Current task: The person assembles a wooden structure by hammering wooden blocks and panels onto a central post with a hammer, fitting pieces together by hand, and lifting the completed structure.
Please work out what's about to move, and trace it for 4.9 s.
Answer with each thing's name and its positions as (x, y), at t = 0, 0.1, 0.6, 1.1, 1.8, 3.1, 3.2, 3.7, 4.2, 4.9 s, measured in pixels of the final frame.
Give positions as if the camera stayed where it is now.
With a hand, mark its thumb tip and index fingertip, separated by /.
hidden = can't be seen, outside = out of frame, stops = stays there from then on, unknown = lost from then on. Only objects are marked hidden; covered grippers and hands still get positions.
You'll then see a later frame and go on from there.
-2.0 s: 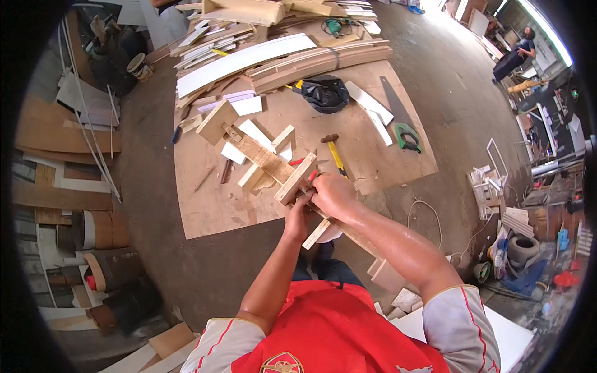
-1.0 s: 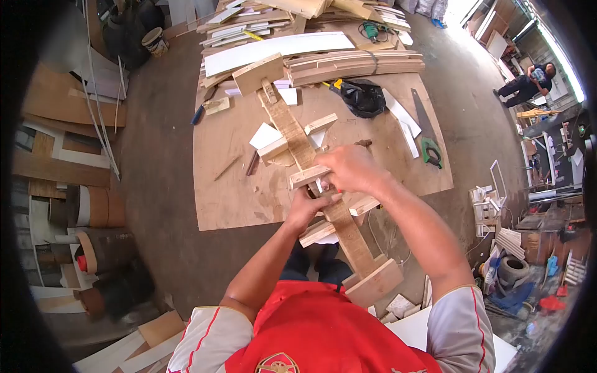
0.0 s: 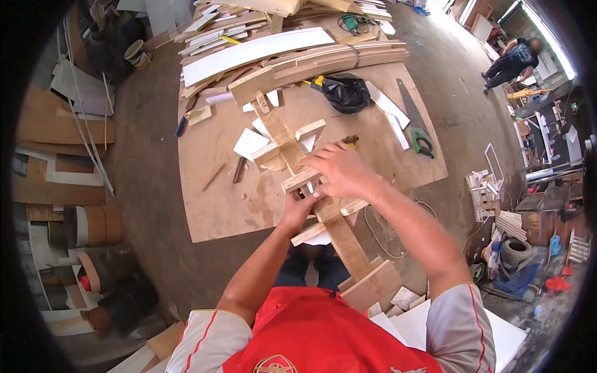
wooden post with small shelves: (306, 179) (309, 182) (304, 187) (306, 197) (298, 200) (295, 202) (294, 201) (290, 198) stops
yellow-handled hammer: (352, 143) (353, 146) (357, 157) (375, 180) (353, 200) (350, 203) (345, 204) (350, 199) (337, 202) (340, 199)
square wooden panel with a white face: (252, 85) (252, 87) (236, 100) (217, 126) (196, 138) (190, 144) (191, 143) (179, 145) (175, 143) (188, 144)
left hand: (320, 189)/(310, 178) (319, 191)/(310, 183) (320, 196)/(309, 188) (323, 201)/(312, 195) (317, 205)/(306, 198) (311, 207)/(299, 198) (312, 207)/(301, 199) (308, 204)/(296, 196) (306, 206)/(293, 196) (306, 202)/(297, 192)
right hand: (317, 187)/(305, 162) (324, 171)/(322, 143) (363, 175)/(368, 171) (394, 194)/(393, 183) (377, 213)/(374, 200) (373, 217)/(369, 203) (372, 216)/(370, 203) (372, 215)/(369, 199) (366, 215)/(360, 198) (366, 212)/(361, 196)

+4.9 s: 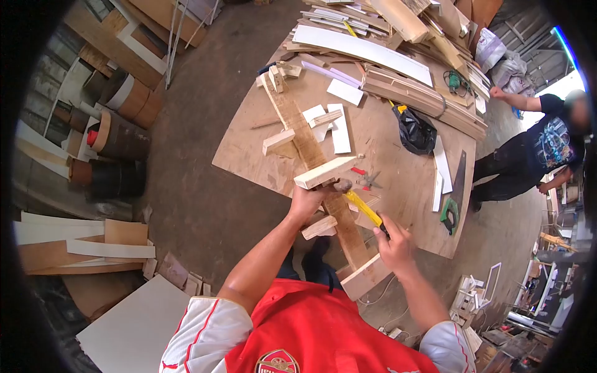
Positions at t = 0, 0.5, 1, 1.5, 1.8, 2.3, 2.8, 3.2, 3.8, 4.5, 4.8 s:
yellow-handled hammer: (362, 205) (373, 209) (369, 207) (371, 209) (376, 209) (366, 210) (379, 209) (365, 210) (369, 211) (362, 210) (373, 207)
left hand: (334, 188)/(332, 176) (336, 187)/(331, 178) (339, 188)/(335, 178) (345, 196)/(338, 182) (345, 199)/(339, 182) (345, 199)/(338, 184) (344, 199)/(336, 182) (343, 198)/(338, 183) (342, 198)/(336, 182) (342, 195)/(336, 179) (343, 192)/(335, 177)
right hand: (377, 228)/(381, 212) (381, 231)/(387, 215) (381, 229)/(388, 215) (381, 235)/(387, 222) (384, 235)/(391, 220) (378, 234)/(384, 220) (382, 233)/(388, 221) (376, 236)/(385, 228) (375, 236)/(382, 226) (374, 238)/(381, 225) (380, 234)/(389, 221)

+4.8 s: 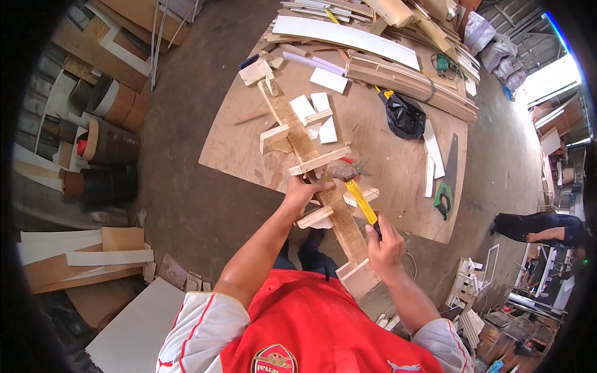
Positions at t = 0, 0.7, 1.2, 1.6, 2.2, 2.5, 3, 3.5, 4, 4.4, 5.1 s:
wooden post with small shelves: (315, 166) (319, 166) (337, 166) (350, 165) (347, 145) (360, 111) (395, 79) (339, 85) (265, 88) (261, 87) (296, 85)
yellow-handled hammer: (360, 199) (361, 198) (376, 204) (374, 206) (408, 195) (419, 176) (396, 171) stops
left hand: (329, 184)/(321, 168) (329, 181)/(320, 170) (341, 181)/(333, 167) (352, 184)/(347, 166) (348, 165)/(345, 148) (354, 130)/(353, 113) (384, 104)/(379, 96) (331, 113)/(331, 102) (272, 136)/(272, 119) (273, 130)/(278, 116) (293, 117)/(290, 103)
right hand: (369, 226)/(378, 213) (369, 226)/(378, 215) (382, 233)/(390, 221) (380, 237)/(390, 225) (404, 225)/(411, 221) (417, 201)/(424, 199) (399, 186)/(405, 181) (397, 151)/(411, 105) (270, 182)/(284, 114) (267, 172)/(290, 112) (297, 149)/(316, 133)

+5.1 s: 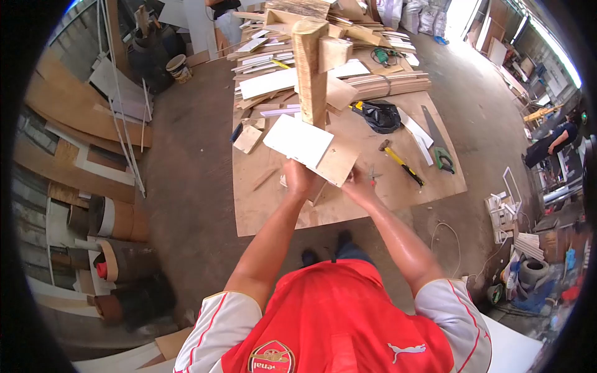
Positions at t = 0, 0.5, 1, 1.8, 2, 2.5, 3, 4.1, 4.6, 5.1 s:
square wooden panel with a white face: (247, 139) (247, 139) (247, 139) (247, 139) (246, 138) (252, 146) (229, 165) (379, 183) (390, 65) (360, 39)
left hand: (316, 156)/(307, 147) (318, 159)/(313, 150) (300, 183)/(285, 167) (223, 152)/(222, 150) (227, 139)/(225, 140) (234, 139)/(235, 144) (210, 159)/(220, 170) (340, 174)/(348, 175) (348, 136)/(315, 52) (344, 62)/(356, 29)
right hand: (331, 178)/(336, 160) (338, 187)/(342, 167) (312, 207)/(316, 186) (231, 156)/(242, 149) (241, 141)/(254, 137) (253, 134)/(260, 131) (227, 152)/(230, 143) (393, 243)/(437, 213) (443, 107)/(442, 68) (397, 50)/(397, 23)

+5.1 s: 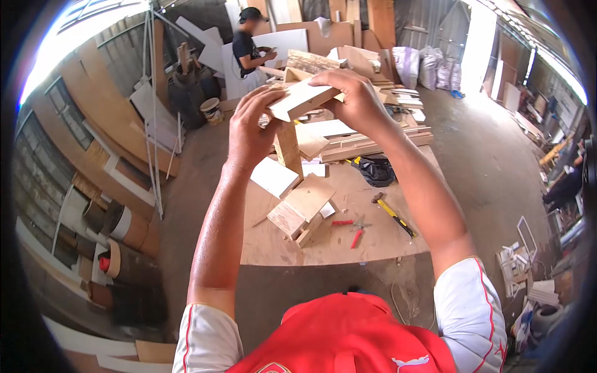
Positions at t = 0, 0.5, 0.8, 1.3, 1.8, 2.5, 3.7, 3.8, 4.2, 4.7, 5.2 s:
square wooden panel with a white face: (304, 98) (291, 98) (293, 99) (294, 102) (285, 104) (292, 99) (284, 100) (283, 101) (274, 104) (277, 96) (268, 93)
left hand: (280, 117)/(282, 93) (271, 116)/(270, 93) (273, 117)/(272, 95) (278, 118)/(275, 91) (289, 119)/(272, 94) (271, 113)/(277, 88) (256, 106)/(267, 88) (258, 108)/(266, 90) (252, 102)/(258, 91) (248, 101)/(260, 86) (251, 103)/(258, 86)
right hand: (320, 102)/(312, 82) (312, 97)/(310, 80) (310, 99)/(307, 80) (297, 100)/(295, 84) (293, 111)/(308, 71) (283, 119)/(288, 109) (278, 121)/(292, 113) (280, 122)/(293, 114) (271, 114)/(279, 106) (274, 106)/(282, 100) (257, 108)/(270, 102)

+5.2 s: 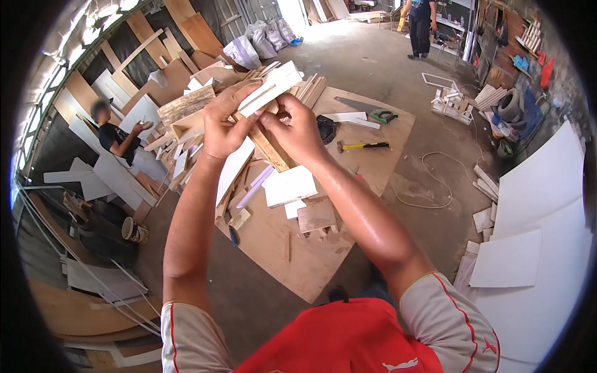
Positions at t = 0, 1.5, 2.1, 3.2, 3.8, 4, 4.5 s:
square wooden panel with a white face: (271, 89) (301, 81) stops
left hand: (259, 109)/(259, 85) (288, 99)/(286, 78) (287, 105)/(282, 79) (291, 101)/(286, 78) (287, 104)/(284, 80) stops
right hand: (260, 115)/(265, 104) (292, 109)/(302, 78) (298, 93)/(299, 65) (288, 104)/(313, 53) (297, 99)/(311, 65) stops

